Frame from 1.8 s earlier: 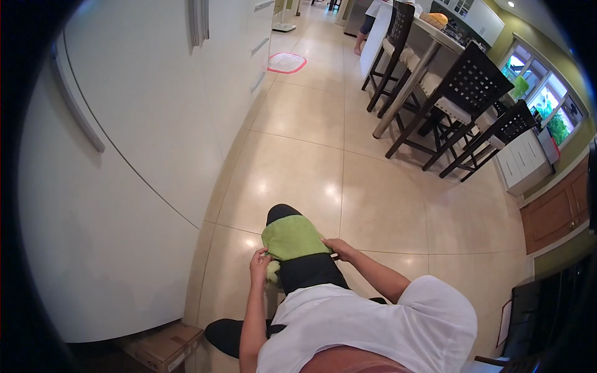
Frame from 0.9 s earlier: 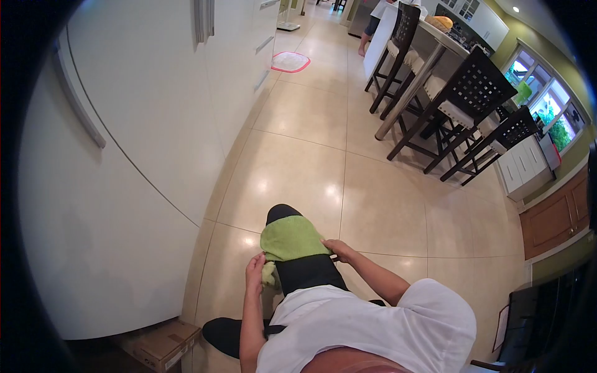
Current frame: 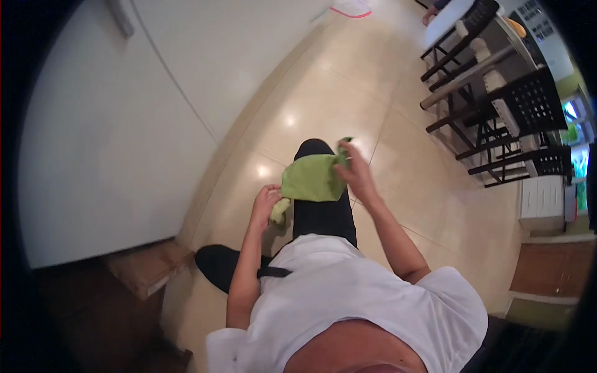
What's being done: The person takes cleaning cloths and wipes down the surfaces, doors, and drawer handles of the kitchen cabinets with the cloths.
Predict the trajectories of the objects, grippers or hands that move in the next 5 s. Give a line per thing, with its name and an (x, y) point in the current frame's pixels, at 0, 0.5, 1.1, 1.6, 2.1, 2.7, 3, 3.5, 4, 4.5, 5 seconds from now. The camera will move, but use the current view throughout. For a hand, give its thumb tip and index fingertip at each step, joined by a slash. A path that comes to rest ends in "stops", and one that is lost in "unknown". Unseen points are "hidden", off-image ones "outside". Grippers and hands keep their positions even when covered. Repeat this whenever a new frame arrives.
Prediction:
bright green cleaning cloth: (314, 177) (321, 174) (299, 190) (299, 190) (299, 190) (263, 184) (275, 184) (242, 216) hidden hidden hidden
olive green terry cloth: (280, 210) (280, 210) (369, 124) (416, 116) (390, 97) (355, 143) (359, 145) (342, 127) hidden hidden hidden
left hand: (281, 194)/(280, 187) (268, 184)/(264, 174) (315, 158)/(307, 137) (338, 202)/(316, 164) (310, 180)/(292, 159) (276, 199)/(275, 189) (285, 205)/(272, 189) (249, 202)/(247, 194) unknown
right hand: (340, 168)/(341, 145) (298, 183)/(295, 180) (355, 143)/(369, 119) (428, 127)/(421, 108) (417, 94)/(400, 76) (413, 110)/(400, 95) (386, 126)/(377, 115) (383, 113)/(374, 100) unknown

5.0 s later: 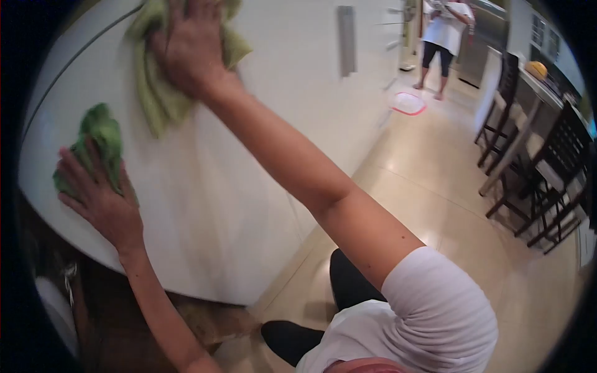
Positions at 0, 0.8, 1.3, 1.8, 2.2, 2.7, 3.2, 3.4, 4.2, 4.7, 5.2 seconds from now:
bright green cleaning cloth: (96, 149) (147, 61) (139, 222) (48, 161) hidden hidden hidden (161, 204) (127, 246) (102, 208) (168, 201)
olive green terry cloth: (179, 54) (189, 7) (203, 190) (155, 56) (169, 62) (175, 64) (163, 99) (178, 141) (132, 197) (132, 185) (221, 186)
left hand: (123, 158)/(86, 134) (134, 81)/(114, 56) (149, 225)/(124, 205) (61, 172)/(38, 162) (88, 156)/(54, 149) (86, 158)/(57, 143) (112, 141)/(83, 119) (179, 212)/(164, 193) (142, 246)/(114, 245) (108, 220)/(76, 216) (175, 198)/(150, 177)
right hand: (146, 42)/outside outside (189, 230)/(163, 208) (111, 66)/(128, 4) (113, 80)/(120, 35) (113, 98)/(131, 23) (133, 118)/(140, 57) (164, 173)/(155, 131) (130, 224)/(99, 202) (117, 203)/(88, 173) (197, 196)/(196, 155)

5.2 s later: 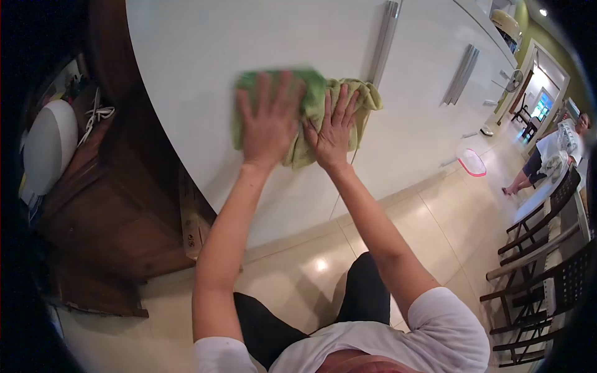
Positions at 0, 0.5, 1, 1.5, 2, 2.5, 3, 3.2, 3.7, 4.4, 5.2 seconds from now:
bright green cleaning cloth: (280, 101) (272, 58) (264, 166) (263, 168) (243, 215) (240, 215) (230, 220) (237, 220) (238, 220) (258, 205) (267, 234)
olive green terry cloth: (334, 119) (350, 61) (328, 170) (336, 189) (331, 182) (310, 191) (267, 202) (319, 189) (296, 181) (313, 198) (310, 219)
left hand: (289, 102)/(286, 70) (308, 59)/(302, 25) (275, 183)/(274, 164) (281, 178)/(265, 163) (253, 215)/(231, 213) (252, 214)/(235, 213) (250, 224)/(234, 217) (248, 222)/(233, 215) (248, 224)/(234, 218) (275, 204)/(259, 197) (248, 228)/(254, 218)
right hand: (307, 114)/(331, 83) (321, 45)/(349, 12) (306, 179)/(321, 154) (327, 186)/(347, 172) (316, 188)/(318, 172) (300, 194)/(305, 179) (267, 213)/(252, 202) (310, 186)/(331, 171) (284, 190)/(278, 172) (307, 194)/(326, 185) (318, 211)/(317, 206)

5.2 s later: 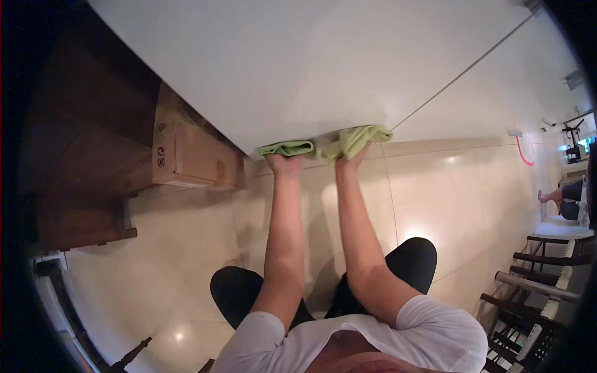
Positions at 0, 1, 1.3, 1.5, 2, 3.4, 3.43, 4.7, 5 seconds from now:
bright green cleaning cloth: (285, 148) (283, 151) (276, 152) (283, 151) (283, 153) (283, 154) (284, 154) (302, 151) (283, 155)
olive green terry cloth: (354, 141) (368, 141) (332, 141) (355, 139) (355, 142) (403, 102) (398, 98) (366, 88) (365, 89)
left hand: (259, 136)/(271, 123) (268, 137)/(280, 128) (271, 135)/(282, 126) (268, 138)/(279, 129) (268, 140)/(279, 131) (266, 140)/(277, 129) (267, 140)/(279, 129) (278, 139)/(288, 124) (273, 148)/(280, 136)
right hand: (369, 132)/(367, 125) (382, 132)/(383, 127) (350, 131)/(367, 137) (371, 132)/(377, 138) (378, 133)/(373, 128) (374, 83)/(429, 81) (360, 81)/(420, 72) (316, 102)/(340, 60) (318, 105)/(339, 64)

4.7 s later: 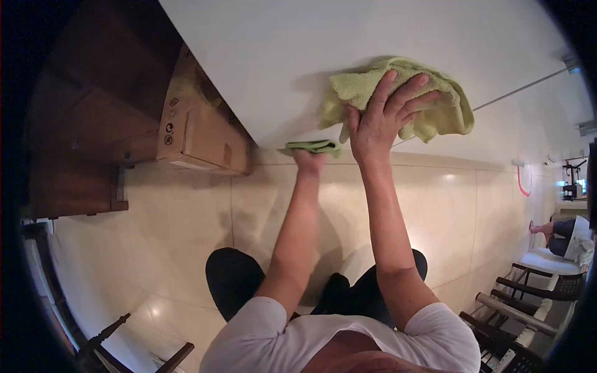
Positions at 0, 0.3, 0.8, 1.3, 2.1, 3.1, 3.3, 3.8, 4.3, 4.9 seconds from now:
bright green cleaning cloth: (312, 147) (292, 148) (335, 138) hidden hidden hidden hidden hidden hidden hidden
left hand: (291, 131)/(303, 118) (283, 139)/(291, 128) (328, 119)/(350, 110) unknown
right hand: (344, 102)/(382, 67) (344, 106)/(379, 70) (349, 118)/(360, 83) unknown

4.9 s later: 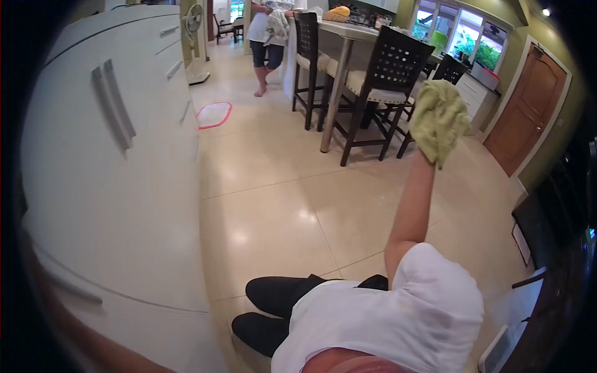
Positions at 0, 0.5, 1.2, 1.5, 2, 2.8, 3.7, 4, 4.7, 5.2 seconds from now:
bright green cleaning cloth: hidden hidden (244, 241) (276, 232) (270, 231) (243, 257) (242, 258) (258, 253) (243, 253) (247, 257)
olive green terry cloth: (438, 121) (379, 160) (317, 198) (312, 226) (301, 213) (273, 212) (281, 211) (277, 228) (260, 202) (262, 205)
right hand: (425, 91)/(426, 72) (365, 142)/(384, 115) (302, 210)/(296, 180) (298, 237)/(289, 210) (288, 225)/(279, 204) (285, 178)/(262, 193) (264, 198)/(252, 193) (251, 212)/(245, 199) (272, 173)/(269, 168) (281, 177)/(278, 172)

